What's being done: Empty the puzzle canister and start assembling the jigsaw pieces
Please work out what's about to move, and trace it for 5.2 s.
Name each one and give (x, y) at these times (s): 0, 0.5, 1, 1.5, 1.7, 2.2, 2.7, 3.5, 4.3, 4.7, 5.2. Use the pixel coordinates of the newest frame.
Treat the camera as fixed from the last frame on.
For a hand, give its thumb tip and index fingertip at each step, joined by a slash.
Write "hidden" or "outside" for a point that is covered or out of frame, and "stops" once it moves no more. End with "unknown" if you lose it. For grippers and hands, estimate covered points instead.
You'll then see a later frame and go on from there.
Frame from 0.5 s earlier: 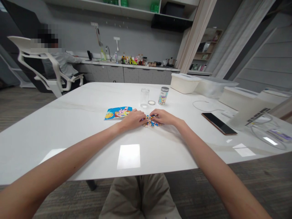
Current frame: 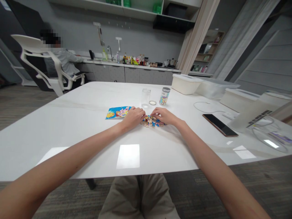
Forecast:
pile of colorful jigsaw pieces: (152, 121) (153, 121) (153, 121) (154, 121) (155, 121) stops
left hand: (146, 115)/(143, 117) (144, 114)/(141, 115) (146, 117)/(142, 118) (148, 121)/(145, 121) (147, 120)/(145, 121) (149, 124)/(148, 124) (150, 124)/(149, 125) (149, 122)/(149, 123) (149, 122)/(149, 123) (149, 123)/(154, 121) (150, 125)/(154, 124)
right hand: (154, 116)/(151, 117) (157, 111)/(154, 112) (160, 114)/(157, 115) (156, 117)/(156, 116) (157, 113)/(156, 114) (161, 116)/(156, 116) (161, 115)/(160, 115) (159, 116)/(158, 116) (165, 114)/(161, 115) (163, 115)/(158, 114) (155, 119)/(155, 118)

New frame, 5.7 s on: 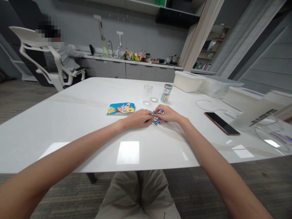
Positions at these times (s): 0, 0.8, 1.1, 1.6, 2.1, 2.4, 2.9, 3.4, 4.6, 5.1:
left hand: (151, 121)/(153, 121) (150, 113)/(150, 113) (150, 113)/(150, 114) (150, 119)/(149, 120) (150, 119)/(151, 120) (149, 116)/(151, 117) (146, 116)/(149, 115) (147, 116)/(150, 116) stops
right hand: (156, 115)/(154, 115) (153, 114)/(153, 117) (152, 114)/(153, 116) (164, 106)/(163, 109) (165, 111)/(167, 112) (157, 112)/(156, 113) (163, 106)/(161, 108) (165, 110)/(164, 109) (158, 109)/(157, 111) (159, 111)/(157, 111)

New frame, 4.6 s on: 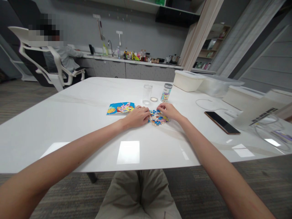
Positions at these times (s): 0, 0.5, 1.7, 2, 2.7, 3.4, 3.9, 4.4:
pile of colorful jigsaw pieces: (158, 118) (158, 118) (157, 119) (151, 118) (154, 117) stops
left hand: (148, 117)/(149, 118) (148, 117)/(149, 117) (152, 121)/(152, 122) (143, 111)/(145, 110) (145, 120)/(147, 121) stops
right hand: (158, 108)/(157, 111) (159, 111)/(157, 110) (155, 117)/(154, 116) (152, 119)/(152, 117) (160, 107)/(158, 108) (163, 110)/(159, 110) (159, 112)/(157, 112) (160, 112)/(159, 111)

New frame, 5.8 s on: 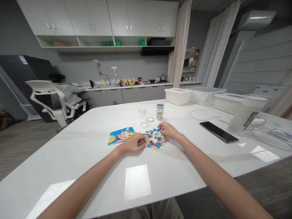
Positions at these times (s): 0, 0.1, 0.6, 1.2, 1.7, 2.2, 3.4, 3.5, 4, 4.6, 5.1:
left hand: (145, 145)/(145, 144) (144, 144)/(144, 144) (146, 144)/(144, 145) (145, 143)/(145, 146) (140, 133)/(139, 134) (146, 139)/(145, 140) (146, 140)/(146, 141) (146, 139)/(146, 140) (148, 140)/(147, 140) stops
right hand: (161, 131)/(158, 129) (161, 131)/(158, 128) (162, 131)/(158, 129) (162, 131)/(159, 130) (157, 128)/(156, 127) (156, 131)/(155, 128) (156, 132)/(154, 129) (155, 133)/(154, 129) (155, 132)/(155, 129) (155, 140)/(153, 138) (153, 133)/(153, 133)

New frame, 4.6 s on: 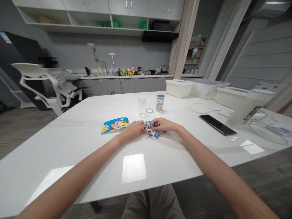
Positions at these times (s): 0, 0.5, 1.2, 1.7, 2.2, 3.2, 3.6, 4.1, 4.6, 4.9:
right hand: (153, 130)/(151, 128) (152, 123)/(152, 123) (155, 126)/(153, 120) (154, 120)/(154, 117) (157, 123)/(153, 116) (152, 124)/(152, 119) (148, 124)/(148, 120) (154, 130)/(152, 130) (154, 131)/(154, 132) (156, 129)/(153, 132)

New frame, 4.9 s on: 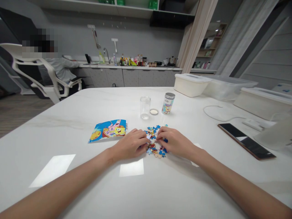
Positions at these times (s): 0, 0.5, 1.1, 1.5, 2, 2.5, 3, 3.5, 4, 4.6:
left hand: (146, 143)/(149, 144) (147, 146)/(147, 148) (148, 150)/(147, 149) (149, 150)/(147, 146) (146, 141)/(145, 142) (144, 140)/(146, 142) (138, 134)/(139, 137) (144, 139)/(147, 136) (144, 139)/(147, 138) (146, 148)/(148, 149)
right hand: (161, 139)/(157, 144) (154, 146)/(152, 146) (153, 148)/(149, 148) (153, 149)/(148, 148) (155, 147)/(154, 147) (159, 142)/(156, 145) (159, 140)/(154, 143) (154, 142)/(148, 138) (152, 145)/(146, 140) (155, 142)/(150, 142)

